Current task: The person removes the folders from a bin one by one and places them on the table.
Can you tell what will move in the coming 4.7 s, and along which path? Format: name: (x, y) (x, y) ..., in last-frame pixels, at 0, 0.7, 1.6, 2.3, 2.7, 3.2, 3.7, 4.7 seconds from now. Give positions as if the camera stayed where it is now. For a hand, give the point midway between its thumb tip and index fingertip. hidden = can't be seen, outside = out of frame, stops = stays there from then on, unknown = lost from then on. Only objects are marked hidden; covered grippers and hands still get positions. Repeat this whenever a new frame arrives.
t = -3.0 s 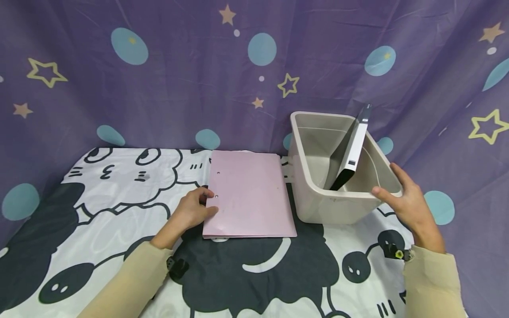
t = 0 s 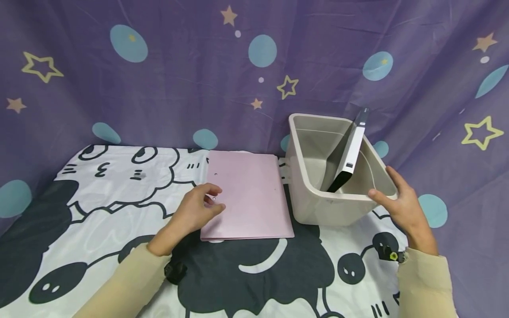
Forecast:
left hand: (216, 199) (231, 200) (253, 203) (265, 203) (271, 202) (279, 198) (288, 194) (308, 182)

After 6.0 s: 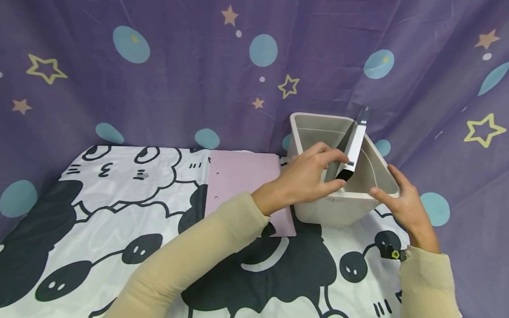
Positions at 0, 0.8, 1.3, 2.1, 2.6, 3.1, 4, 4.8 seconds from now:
black folder with white spine label: (346, 152) (347, 150) (345, 148) (333, 149) (328, 150) (327, 150) (325, 148) (324, 144)
left hand: (340, 174) (353, 173) (352, 171) (339, 160) (341, 150) (334, 148) (322, 148) (321, 140)

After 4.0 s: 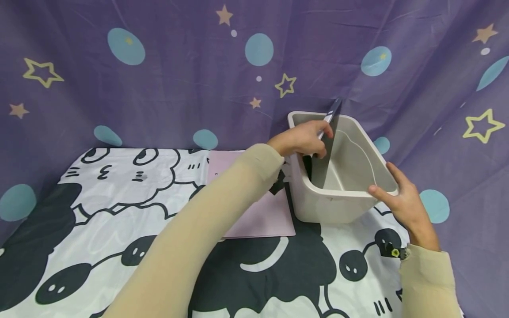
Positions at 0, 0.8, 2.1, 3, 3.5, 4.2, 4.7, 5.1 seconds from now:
black folder with white spine label: (323, 147) (322, 142) (314, 134) (312, 132) (311, 131) (308, 130) stops
left hand: (320, 146) (318, 139) (300, 130) (294, 130) (291, 129) (285, 129) (282, 130) (279, 131)

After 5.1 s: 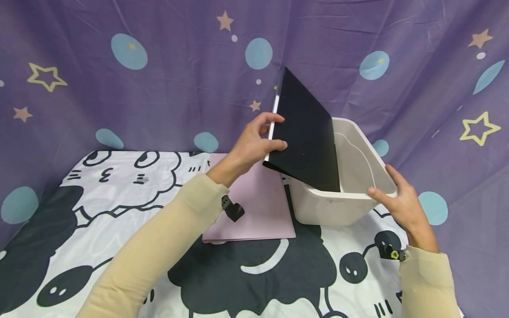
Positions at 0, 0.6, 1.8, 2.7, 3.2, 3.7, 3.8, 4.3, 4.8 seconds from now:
black folder with white spine label: (305, 133) (304, 133) (298, 130) (290, 132) (285, 132) (281, 131) (280, 131) (275, 131) (269, 134)
left hand: (279, 134) (278, 135) (268, 133) (257, 135) (250, 136) (245, 135) (245, 135) (237, 136) (229, 139)

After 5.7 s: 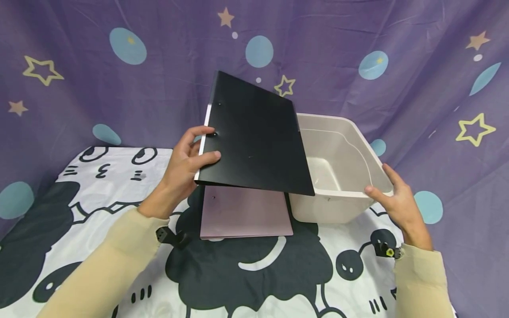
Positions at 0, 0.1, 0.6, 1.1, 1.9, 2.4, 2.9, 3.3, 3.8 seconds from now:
black folder with white spine label: (254, 137) (253, 138) (244, 140) (237, 141) (226, 146) (221, 151) (214, 155) (207, 157) (198, 160)
left hand: (210, 142) (208, 143) (198, 145) (191, 147) (177, 154) (172, 160) (163, 164) (158, 166) (146, 169)

